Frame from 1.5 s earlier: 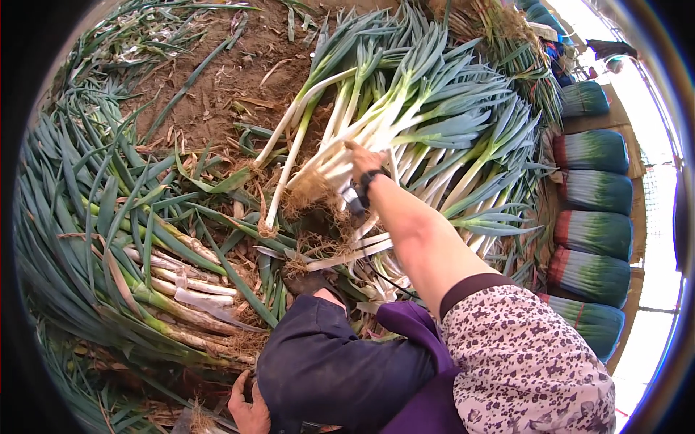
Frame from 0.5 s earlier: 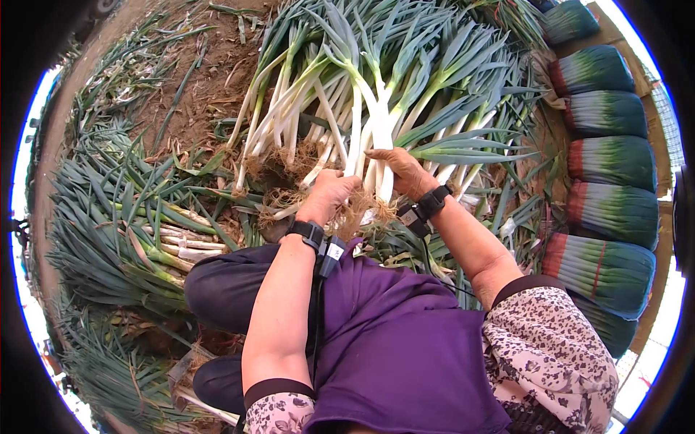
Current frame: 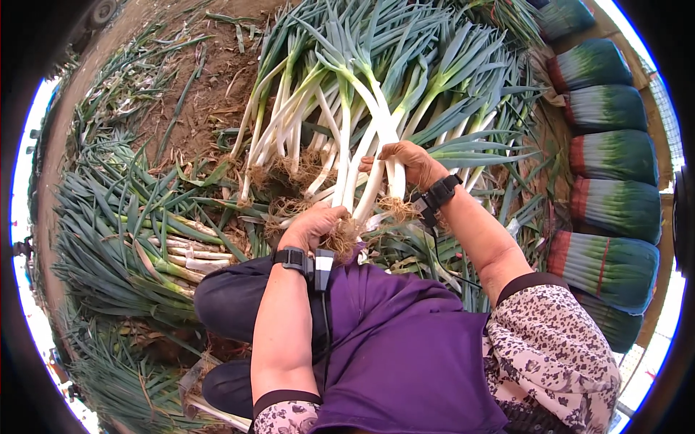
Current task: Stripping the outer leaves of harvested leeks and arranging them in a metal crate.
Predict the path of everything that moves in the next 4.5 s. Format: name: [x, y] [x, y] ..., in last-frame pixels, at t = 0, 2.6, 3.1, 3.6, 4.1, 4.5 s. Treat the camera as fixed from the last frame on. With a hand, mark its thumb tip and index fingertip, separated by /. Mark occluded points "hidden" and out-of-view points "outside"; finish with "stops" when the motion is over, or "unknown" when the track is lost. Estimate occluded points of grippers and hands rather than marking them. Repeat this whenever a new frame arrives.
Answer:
bunch of peeled leeks: [367, 111] [138, 262] hidden outside [256, 430] outside
left hand: [349, 210]/[353, 212] [254, 169]/[166, 174] unknown

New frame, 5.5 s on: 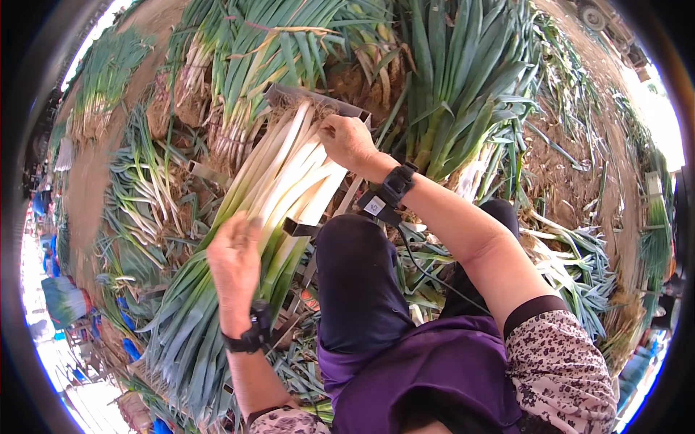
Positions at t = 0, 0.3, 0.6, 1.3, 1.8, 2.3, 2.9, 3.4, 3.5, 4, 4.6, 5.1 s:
bunch of peeled leeks: [264, 208] [252, 226] [245, 232] [247, 244] [254, 240] [254, 239] [256, 233] [250, 238] [256, 235] [258, 230] hidden hidden
left hand: [268, 223]/[249, 216] [265, 268]/[221, 234] [263, 266]/[228, 240] [266, 294]/[232, 272] [254, 303]/[246, 284] [263, 290]/[252, 274] [265, 283]/[258, 268] [277, 284]/[229, 262] [278, 284]/[230, 262] [271, 272]/[228, 252] [352, 223]/[317, 199] [405, 193]/[383, 178]
right hand: [326, 131]/[327, 134] [333, 154]/[322, 135] [324, 182]/[297, 156] [327, 179]/[296, 157] [346, 163]/[332, 160] [350, 165]/[332, 163] [297, 172]/[283, 151] [292, 177]/[280, 148] [298, 166]/[295, 138] [316, 166]/[301, 139] [492, 278]/[509, 245] [512, 308]/[506, 310]

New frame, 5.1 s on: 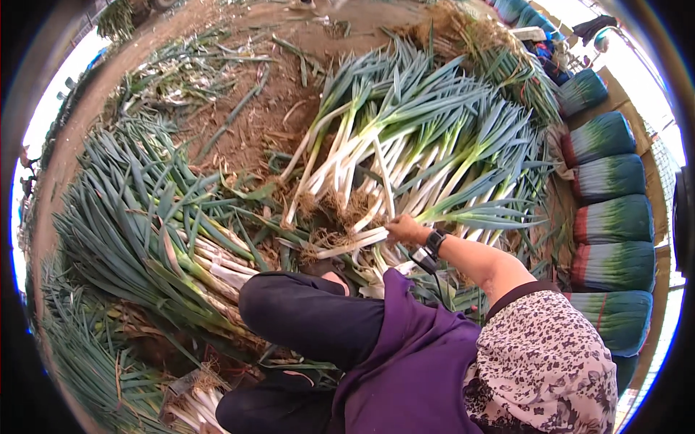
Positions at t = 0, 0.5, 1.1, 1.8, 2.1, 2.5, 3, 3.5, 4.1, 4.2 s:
bunch of peeled leeks: [371, 132] [363, 134] [363, 145] [414, 170] [415, 169] [404, 168] [399, 171] [417, 199] [331, 279] [319, 286]
left hand: [208, 424]/[203, 425] [240, 368]/[237, 367] [226, 352]/[223, 352] [422, 244]/[416, 239] [391, 244]/[391, 241] [389, 239]/[388, 241] [394, 249]/[389, 246] [388, 209]/[395, 221] [333, 227]/[340, 220] [322, 228]/[329, 215]
right hand: [383, 230]/[385, 235] [321, 173]/[348, 175] [364, 201]/[359, 200] [409, 235]/[400, 223] [402, 224]/[395, 230] [388, 224]/[388, 241] [380, 229]/[377, 229] [448, 279]/[441, 275] [458, 329]/[449, 280] [456, 330]/[447, 276]

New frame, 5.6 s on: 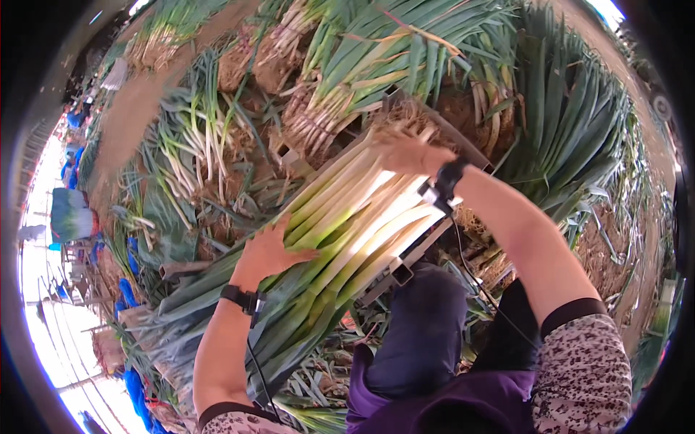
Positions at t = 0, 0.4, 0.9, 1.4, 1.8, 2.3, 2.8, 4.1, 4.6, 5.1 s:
bunch of peeled leeks: [304, 228] [291, 232] [281, 234] [306, 224] [306, 224] hidden hidden hidden hidden hidden
thick peeled leek: hidden hidden hidden hidden hidden hidden hidden [514, 413] [530, 409] [537, 415]
slender peeled leek: hidden hidden hidden hidden hidden hidden [481, 397] [557, 363] stops
left hand: [320, 257]/[286, 211] [282, 307]/[245, 253] [290, 290]/[253, 238] [282, 288]/[255, 244] [246, 241]/[231, 219] [635, 329]/[631, 313] unknown
right hand: [382, 170]/[368, 148] [379, 171]/[377, 144] [371, 174]/[368, 147] [356, 190]/[362, 158] [457, 300]/[457, 291] [552, 343]/[557, 337] [478, 384]/[475, 384] [497, 391]/[495, 389] [517, 385]/[515, 383] [531, 382]/[525, 378]

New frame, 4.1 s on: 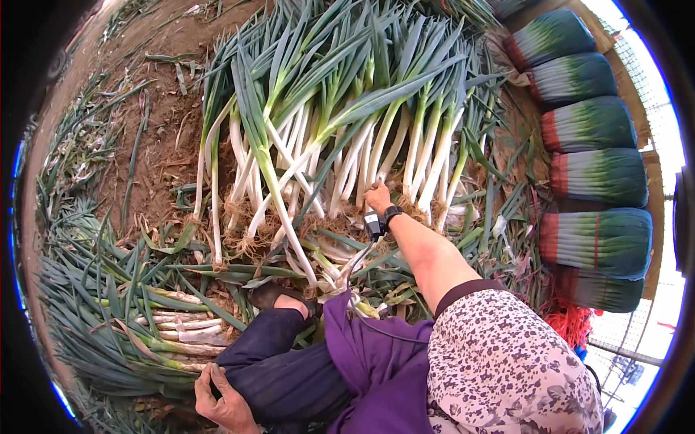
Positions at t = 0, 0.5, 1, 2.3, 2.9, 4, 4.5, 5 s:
thick peeled leek: [386, 128] [365, 127] [369, 108] [351, 208] [205, 255] outside outside outside
left hand: [211, 369]/[210, 368] [211, 367]/[208, 368] [257, 355]/[245, 345] [297, 334]/[276, 309] [131, 421]/[128, 412] unknown
right hand: [363, 190]/[363, 192] [335, 198]/[335, 202] [320, 183]/[320, 193] [280, 326]/[288, 336] [197, 287]/[185, 269] [51, 218]/[54, 233] outside outside

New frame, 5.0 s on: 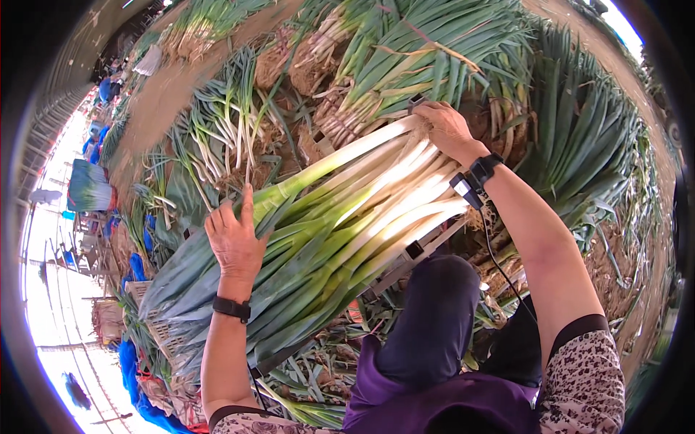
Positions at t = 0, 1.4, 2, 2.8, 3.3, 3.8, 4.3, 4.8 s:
thick peeled leek: [288, 188] [304, 210] [304, 208] [293, 214] [310, 207] [312, 198] [298, 193] [298, 188]
left hand: [263, 231]/[248, 186] [299, 223]/[275, 213] [290, 225]/[275, 214] [278, 224]/[267, 219] [283, 226]/[274, 213] [278, 220]/[278, 216] [301, 192]/[297, 194] [295, 189]/[290, 190]
right hand: [432, 126]/[417, 113] [403, 138]/[397, 138] [408, 122]/[404, 117] [385, 157]/[376, 151] [380, 167]/[371, 161] [377, 167]/[379, 167] [359, 164]/[358, 163] [482, 208]/[480, 200]

